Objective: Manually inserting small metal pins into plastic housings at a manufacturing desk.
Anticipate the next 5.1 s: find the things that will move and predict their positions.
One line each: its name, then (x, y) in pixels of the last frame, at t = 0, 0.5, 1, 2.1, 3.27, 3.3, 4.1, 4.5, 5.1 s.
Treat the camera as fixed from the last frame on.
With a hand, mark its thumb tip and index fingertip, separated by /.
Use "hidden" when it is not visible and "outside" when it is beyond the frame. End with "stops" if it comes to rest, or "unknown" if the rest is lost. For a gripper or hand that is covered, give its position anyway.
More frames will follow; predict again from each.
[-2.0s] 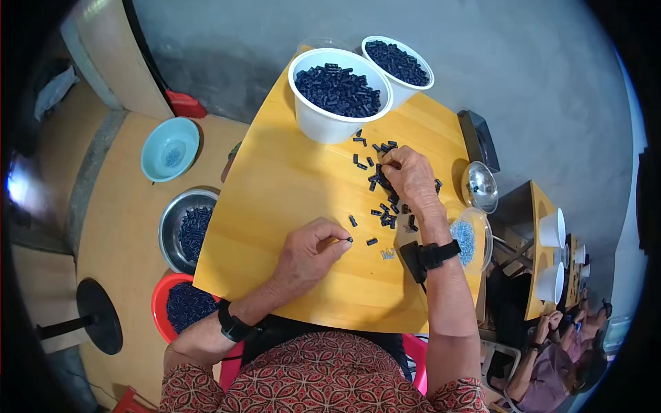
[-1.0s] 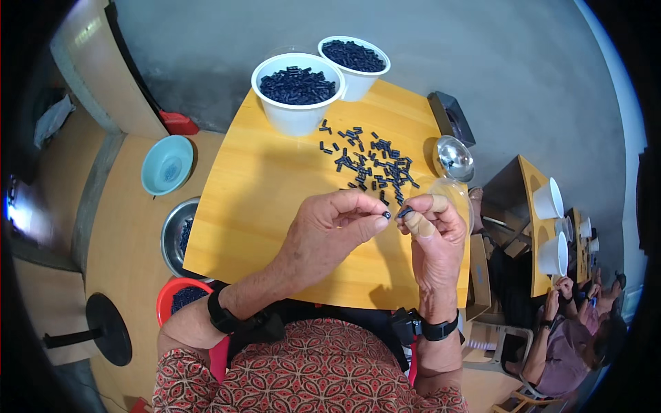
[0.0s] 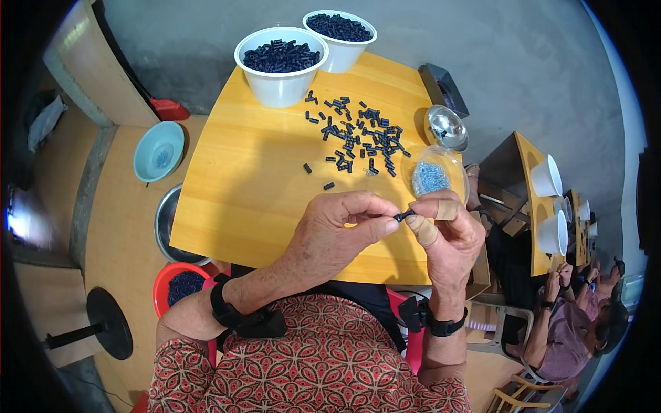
black plastic housing: (398, 218) (393, 222) (384, 220) (378, 225) (376, 223) stops
dark plastic insert: (407, 214) (396, 221) (387, 217) (380, 223) (378, 221) (378, 221) (379, 217) stops
left hand: (392, 225)/(394, 218) (386, 228)/(388, 222) (378, 229)/(382, 228) (373, 232)/(378, 231) (371, 230)/(377, 230) (371, 230)/(378, 230) (371, 225)/(376, 221) stops
right hand: (407, 222)/(415, 211) (395, 230)/(405, 221) (379, 237)/(394, 216) (385, 230)/(388, 220) (385, 231)/(389, 221) (385, 231)/(388, 222) (384, 228)/(387, 217) (378, 236)/(386, 209) (375, 235)/(382, 214)

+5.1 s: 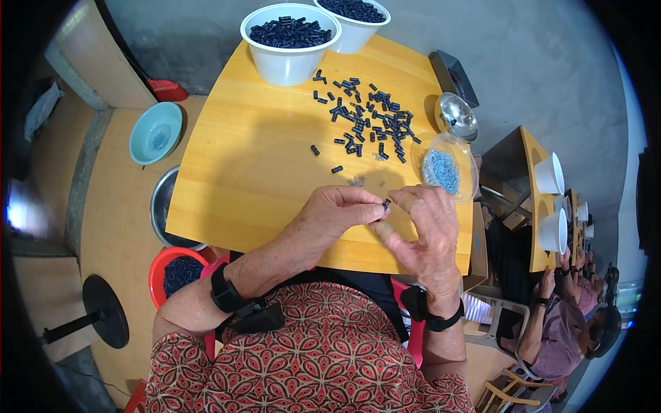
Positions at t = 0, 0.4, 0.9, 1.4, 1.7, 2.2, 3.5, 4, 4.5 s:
black plastic housing: (385, 205) (387, 208) (386, 203) (385, 207) (380, 213) (360, 198) hidden hidden hidden
left hand: (380, 210)/(386, 211) (383, 214)/(388, 213) (381, 208)/(387, 207) (380, 209)/(385, 214) (376, 218)/(378, 222) (356, 204)/(357, 202) (197, 156)/(213, 154) (206, 155)/(221, 153) (169, 190)/(172, 191)
right hand: (387, 223)/(396, 201) (396, 214)/(402, 206) (388, 223)/(402, 199) (384, 220)/(397, 213) (379, 221)/(394, 221) (377, 227)/(390, 209) (558, 303)/(566, 306) (580, 311)/(588, 304) (508, 209)/(511, 184)

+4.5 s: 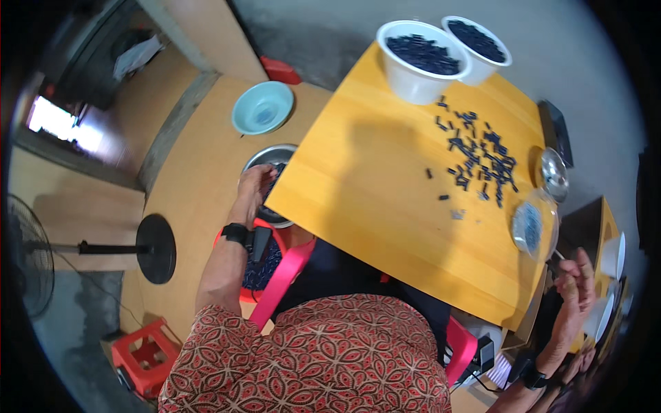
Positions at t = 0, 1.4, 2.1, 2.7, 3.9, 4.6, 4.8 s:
black plastic housing: hidden (428, 202) (429, 188) (429, 176) hidden hidden hidden
black plastic housing: hidden hidden hidden hidden (471, 203) (458, 228) (458, 226)
left hand: (268, 164)/(271, 166) (421, 202)/(424, 203) (425, 197)/(427, 199) (424, 172)/(425, 174) (446, 149)/(441, 129) (453, 220)/(457, 219) (453, 224)/(459, 222)
right hand: (571, 277)/(580, 254) (469, 183)/(472, 176) (457, 181)/(461, 170) (453, 160)/(453, 154) (468, 214)/(475, 203) (455, 234)/(465, 221) (453, 235)/(463, 223)

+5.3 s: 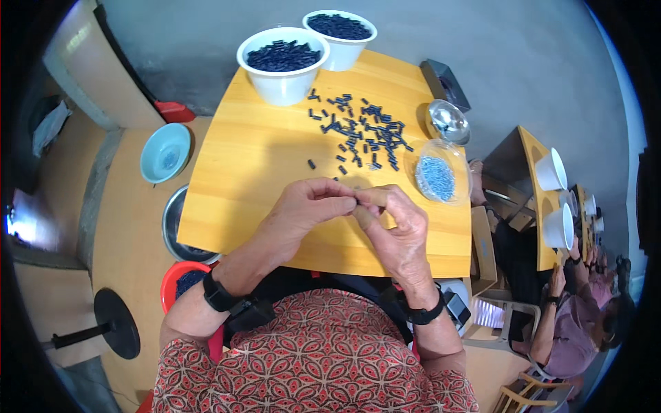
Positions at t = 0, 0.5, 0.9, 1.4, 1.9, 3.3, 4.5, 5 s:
black plastic housing: (357, 201) (353, 215) (351, 219) (355, 214) (354, 217) (337, 207) (387, 219) (388, 220)
small metal pin: hidden hidden hidden hidden hidden (370, 197) (392, 219) (391, 219)
left hand: (348, 205)/(354, 200) (347, 208)/(352, 206) (346, 214)/(351, 213) (347, 213)/(354, 211) (348, 215)/(355, 214) (332, 210)/(334, 207) (379, 222)/(382, 214) (380, 225)/(382, 216)
right hand: (358, 213)/(358, 198) (354, 224)/(359, 205) (354, 227)/(360, 213) (358, 227)/(362, 208) (356, 228)/(361, 207) (378, 201)/(377, 191) (397, 224)/(399, 218) (402, 226)/(402, 216)

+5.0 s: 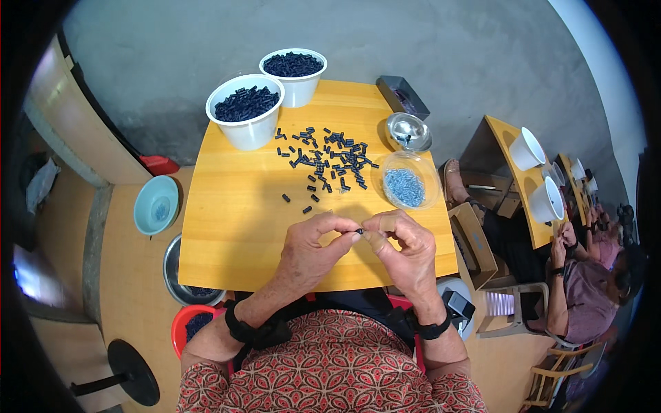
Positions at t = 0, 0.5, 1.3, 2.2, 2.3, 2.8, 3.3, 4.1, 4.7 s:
black plastic housing: (359, 231) (353, 231) (344, 234) (285, 212) (284, 211) (290, 211) (275, 183) (306, 189) (321, 187)
dark plastic insert: hidden hidden hidden hidden hidden hidden (291, 186) (317, 201) (335, 190)
left hand: (353, 237)/(354, 229) (349, 238)/(351, 232) (339, 238)/(343, 233) (283, 215)/(284, 211) (282, 217)/(283, 212) (289, 216)/(290, 210) (276, 191)/(278, 185) (308, 195)/(307, 188) (320, 200)/(318, 189)
right hand: (372, 235)/(370, 226) (363, 241)/(366, 226) (345, 244)/(348, 232) (329, 143)/(329, 142) (327, 147)/(327, 146) (322, 152)/(324, 151) (299, 191)/(302, 184) (323, 211)/(328, 201) (343, 201)/(346, 192)

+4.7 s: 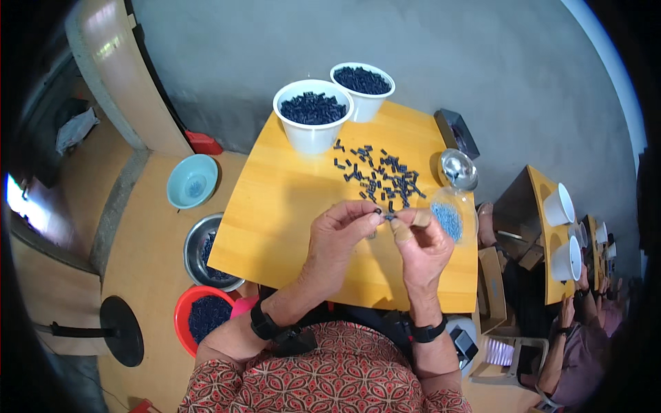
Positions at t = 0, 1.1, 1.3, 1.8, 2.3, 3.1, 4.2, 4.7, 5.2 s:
black plastic housing: (377, 212) (387, 241) (387, 229) (384, 228) (384, 237) (374, 247) hidden hidden hidden
dark plastic insert: (389, 217) (389, 239) (389, 227) (387, 225) (385, 233) hidden hidden hidden hidden
left hand: (374, 223)/(374, 212) (382, 243)/(385, 235) (380, 234)/(383, 226) (376, 232)/(380, 228) (378, 240)/(381, 240) (372, 248)/(374, 249) (196, 220)/(193, 213) (330, 171)/(332, 166) (367, 166)/(369, 165)
right hand: (394, 228)/(399, 221) (396, 246)/(400, 241) (391, 244)/(401, 228) (387, 242)/(398, 232) (383, 252)/(396, 244) (375, 255)/(388, 254) (377, 261)/(377, 251) (400, 278)/(403, 273) (399, 275)/(398, 262)

